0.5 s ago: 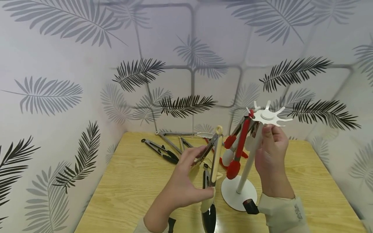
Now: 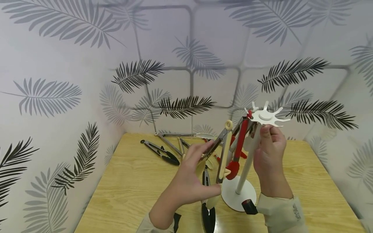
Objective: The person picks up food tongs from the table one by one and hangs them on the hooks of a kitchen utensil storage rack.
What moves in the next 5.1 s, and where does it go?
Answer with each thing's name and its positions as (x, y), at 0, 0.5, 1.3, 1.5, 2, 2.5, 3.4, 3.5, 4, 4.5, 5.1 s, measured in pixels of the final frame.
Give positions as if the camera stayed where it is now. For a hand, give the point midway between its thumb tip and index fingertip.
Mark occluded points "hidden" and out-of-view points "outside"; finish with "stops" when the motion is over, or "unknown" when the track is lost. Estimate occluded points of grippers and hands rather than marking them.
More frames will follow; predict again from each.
cream silicone-tipped tongs: (218, 159) (221, 158) (228, 155) (229, 155) (233, 155) (234, 156) (239, 155) (239, 155) (240, 154) stops
left hand: (215, 160) (218, 157) (222, 155) (224, 156) (229, 156) (230, 157) (234, 158) (233, 158) (227, 161) (214, 164) (201, 169)

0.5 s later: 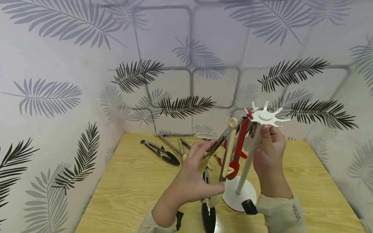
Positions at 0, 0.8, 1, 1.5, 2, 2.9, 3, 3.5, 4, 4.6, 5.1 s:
cream silicone-tipped tongs: (221, 158) (229, 155) (229, 155) (233, 155) (235, 156) (239, 155) (240, 155) (240, 154) stops
left hand: (218, 157) (223, 155) (224, 156) (229, 156) (230, 157) (234, 158) (234, 158) (228, 161) (214, 164) (201, 169) (204, 175)

